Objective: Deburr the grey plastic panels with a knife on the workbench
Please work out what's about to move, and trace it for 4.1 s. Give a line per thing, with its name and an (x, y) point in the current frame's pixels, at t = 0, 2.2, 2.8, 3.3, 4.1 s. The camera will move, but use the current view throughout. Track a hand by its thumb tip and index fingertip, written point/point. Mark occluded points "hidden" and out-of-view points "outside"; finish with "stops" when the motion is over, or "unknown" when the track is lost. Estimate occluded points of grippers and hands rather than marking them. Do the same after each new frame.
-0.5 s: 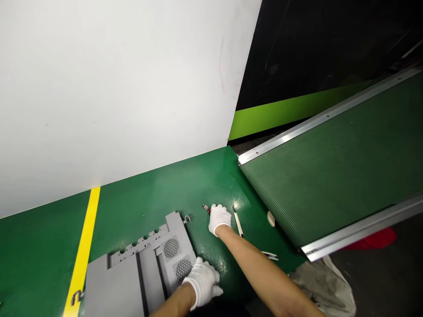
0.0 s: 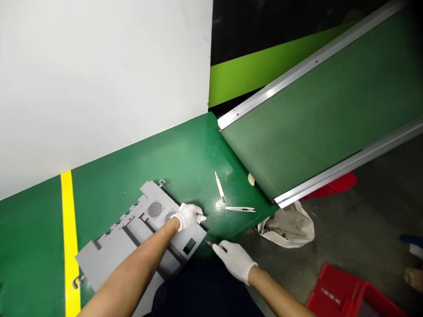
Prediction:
grey plastic panel with round vents: (137, 248) hidden (138, 253) (141, 248) (152, 196)
black-handled cutting pliers: (211, 245) (204, 224) (197, 210) (167, 190) (165, 190)
right hand: (216, 244)/(219, 253) (206, 228)/(215, 233) (197, 210)/(204, 220) (164, 191)/(175, 198) (163, 192)/(168, 195)

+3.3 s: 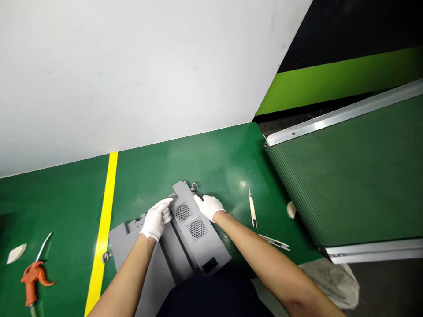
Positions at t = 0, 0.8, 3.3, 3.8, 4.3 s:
grey plastic panel with round vents: (169, 248) (183, 195) hidden hidden (175, 236)
black-handled cutting pliers: (197, 193) (194, 191) (260, 246) (259, 232) (243, 253)
left hand: (172, 201)/(172, 200) (198, 185)/(193, 187) unknown
right hand: (196, 195)/(203, 204) (193, 195)/(196, 198) (258, 249)/(252, 261) (261, 237)/(254, 248) (250, 262)/(255, 279)

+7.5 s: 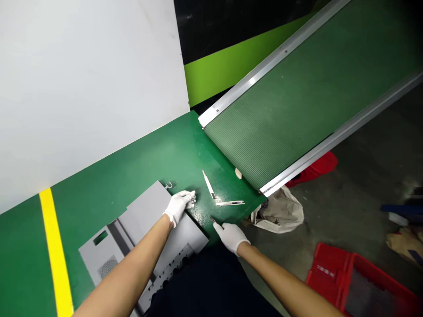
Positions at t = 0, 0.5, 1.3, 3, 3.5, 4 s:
grey plastic panel with round vents: (142, 248) (142, 248) (147, 242) (141, 238) (140, 234) (140, 231)
black-handled cutting pliers: (215, 221) (199, 212) (174, 199) (170, 193) stops
left hand: (197, 192)/(193, 199) (241, 214)/(238, 209) (151, 187)/(152, 189) (175, 186)/(166, 191) (173, 183)/(170, 189) (171, 182)/(169, 186)
right hand: (215, 223)/(220, 235) (214, 226)/(217, 235) (172, 198)/(180, 207) (166, 193)/(178, 203) stops

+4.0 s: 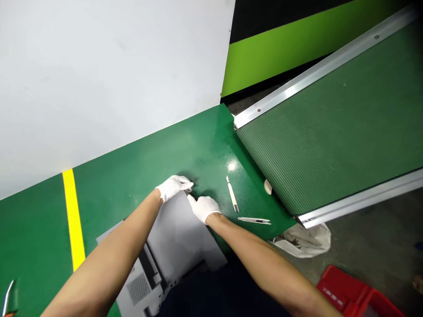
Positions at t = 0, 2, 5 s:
grey plastic panel with round vents: (165, 251) (119, 302) hidden
black-handled cutting pliers: (190, 195) (212, 208) (212, 208)
left hand: (194, 184)/(190, 187) (4, 201)/(55, 229) (39, 224)/(40, 236)
right hand: (189, 195)/(197, 207) (254, 222)/(250, 219) unknown

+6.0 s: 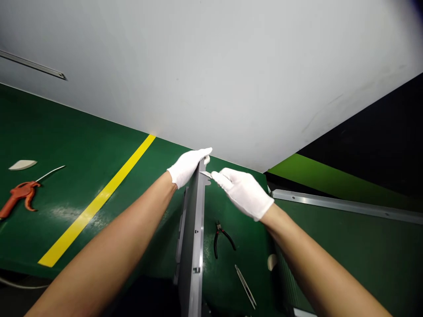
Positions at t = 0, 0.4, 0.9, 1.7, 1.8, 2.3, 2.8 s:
white utility knife: (210, 176) (204, 169) (203, 171) (205, 172) (205, 173) (206, 174) (208, 181)
right hand: (213, 173)/(224, 190) (206, 167)/(218, 177) (208, 172)/(217, 176) (208, 173)/(223, 181) (208, 173)/(224, 181) (208, 175)/(225, 182) (213, 179)/(221, 192)

